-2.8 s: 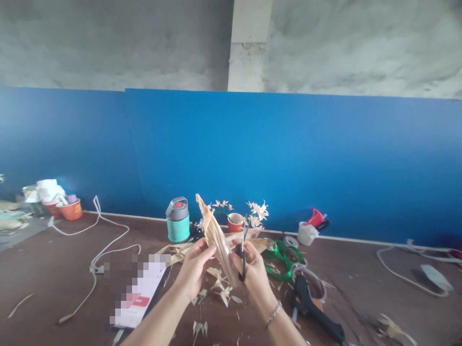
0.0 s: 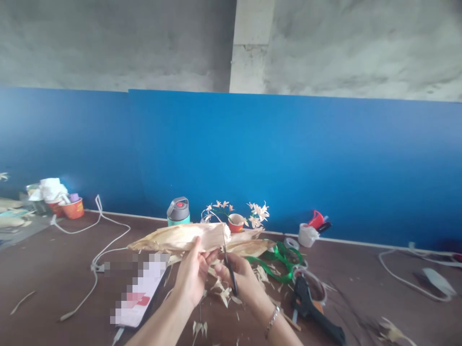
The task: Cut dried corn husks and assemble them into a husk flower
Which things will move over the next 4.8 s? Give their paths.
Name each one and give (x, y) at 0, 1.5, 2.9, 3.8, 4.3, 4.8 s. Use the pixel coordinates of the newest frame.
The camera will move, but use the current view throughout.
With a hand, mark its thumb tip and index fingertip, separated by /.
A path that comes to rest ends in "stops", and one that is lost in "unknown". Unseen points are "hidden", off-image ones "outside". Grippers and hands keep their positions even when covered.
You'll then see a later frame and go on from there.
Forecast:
dried corn husk with pointed tip: (183, 237) (190, 242) (210, 225) (187, 224) (203, 230) (186, 226)
black-handled scissors: (227, 261) (232, 262) (243, 252) (224, 266) (241, 254) (225, 265)
left hand: (203, 235)/(210, 232) (206, 243)/(209, 242) (227, 254)/(226, 249) (213, 243)/(210, 244) (224, 250)/(227, 250) (211, 241)/(209, 243)
right hand: (215, 268)/(214, 265) (221, 264)/(229, 277) (227, 258)/(234, 249) (210, 272)/(216, 262) (228, 257)/(231, 250) (213, 269)/(216, 265)

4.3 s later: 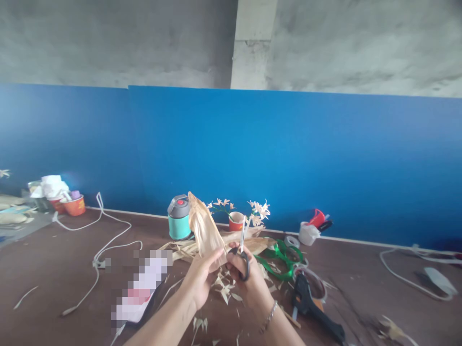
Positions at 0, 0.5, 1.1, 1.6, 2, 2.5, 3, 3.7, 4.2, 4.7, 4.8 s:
dried corn husk with pointed tip: (204, 228) (186, 224) (186, 224) (186, 224) (189, 223) (191, 221) (193, 219) (198, 218) (200, 216) (204, 216) (204, 216)
black-handled scissors: (242, 252) (225, 262) (220, 267) (221, 267) (223, 267) (224, 267) (224, 267) stops
left hand: (224, 248)/(227, 247) (212, 239)/(210, 241) (213, 241)/(211, 244) (212, 240)/(211, 244) (213, 240)/(211, 242) (213, 241)/(212, 241) (212, 241)/(211, 241) (214, 245)/(213, 245) (215, 246)/(216, 243) stops
right hand: (229, 255)/(232, 248) (214, 266)/(217, 263) (208, 271)/(210, 272) (209, 270)/(212, 271) (210, 272)/(214, 269) (212, 273)/(214, 271) (211, 271)/(214, 272) (213, 272)/(218, 274) (215, 273)/(220, 275) (216, 275)/(219, 274) (216, 277)/(219, 275)

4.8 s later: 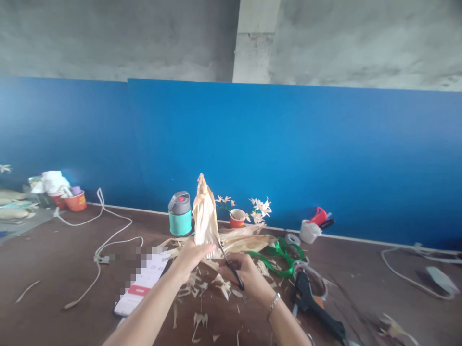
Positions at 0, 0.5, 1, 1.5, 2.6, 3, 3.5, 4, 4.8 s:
dried corn husk with pointed tip: (205, 213) (206, 215) (198, 213) (200, 214) (199, 216) (198, 217) (198, 221) (196, 224) (195, 227)

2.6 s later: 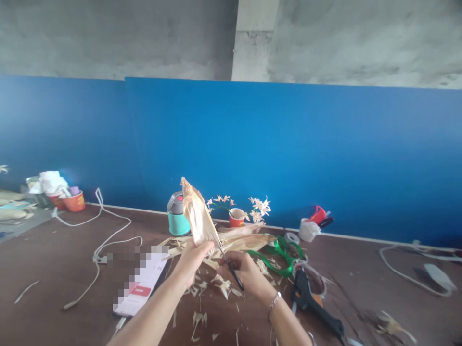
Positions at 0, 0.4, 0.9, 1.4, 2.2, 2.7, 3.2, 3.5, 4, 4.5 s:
dried corn husk with pointed tip: (198, 215) (197, 216) (197, 220) (196, 224) (194, 227) (194, 227) (200, 226) (205, 226) (193, 217) (190, 217)
black-handled scissors: (228, 262) (227, 260) (228, 260) (228, 260) (227, 260) (226, 260) (243, 248) (245, 246) (239, 256) (232, 262)
left hand: (213, 243)/(215, 241) (215, 242)/(217, 240) (218, 243)/(219, 240) (221, 244)/(221, 244) (222, 246)/(222, 245) (222, 246)/(222, 245) (220, 243)/(221, 239) (225, 247)/(226, 242) (215, 240)/(213, 234) (212, 239)/(211, 234)
right hand: (218, 274)/(218, 268) (217, 272)/(218, 267) (216, 271)/(219, 266) (215, 271)/(218, 266) (215, 268)/(216, 262) (215, 267)/(216, 263) (230, 250)/(234, 241) (231, 249)/(237, 240) (229, 259)/(230, 249) (240, 271)/(231, 266)

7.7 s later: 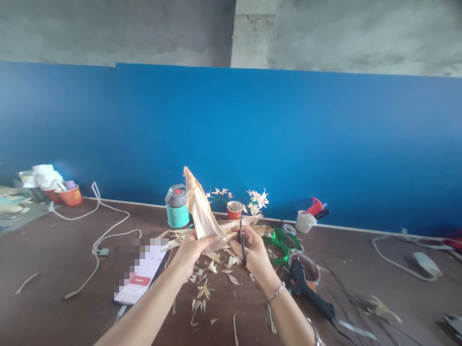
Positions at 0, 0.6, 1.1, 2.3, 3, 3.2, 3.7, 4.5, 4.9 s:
dried corn husk with pointed tip: (201, 209) (185, 209) (185, 208) (188, 209) (193, 209) (195, 209) (196, 208) (200, 208) (201, 208)
black-handled scissors: (242, 238) (222, 253) (224, 249) (225, 250) (226, 251) stops
left hand: (221, 236)/(218, 230) (212, 227)/(212, 225) (214, 229)/(212, 228) (213, 230)/(211, 227) (214, 231)/(211, 226) (213, 231)/(208, 223) stops
right hand: (229, 243)/(232, 233) (215, 262)/(213, 258) (213, 259)/(217, 257) (213, 260)/(217, 259) (214, 261)/(217, 260) (215, 261)/(218, 260) (215, 260)/(218, 259) (216, 263)/(220, 264) (216, 264)/(220, 263)

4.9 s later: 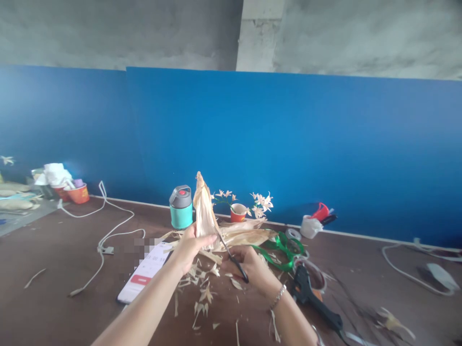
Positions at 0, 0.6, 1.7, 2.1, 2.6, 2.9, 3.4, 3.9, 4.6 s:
dried corn husk with pointed tip: (205, 210) (199, 206) (199, 206) (199, 206) (198, 206) (198, 206) (196, 207) stops
right hand: (220, 267)/(223, 266) (218, 271)/(221, 264) (221, 269)/(221, 259) (221, 267)/(222, 259) (225, 264)/(225, 259) (225, 262)/(225, 259) (226, 260)/(227, 259) (228, 260)/(227, 257) (227, 258)/(227, 254)

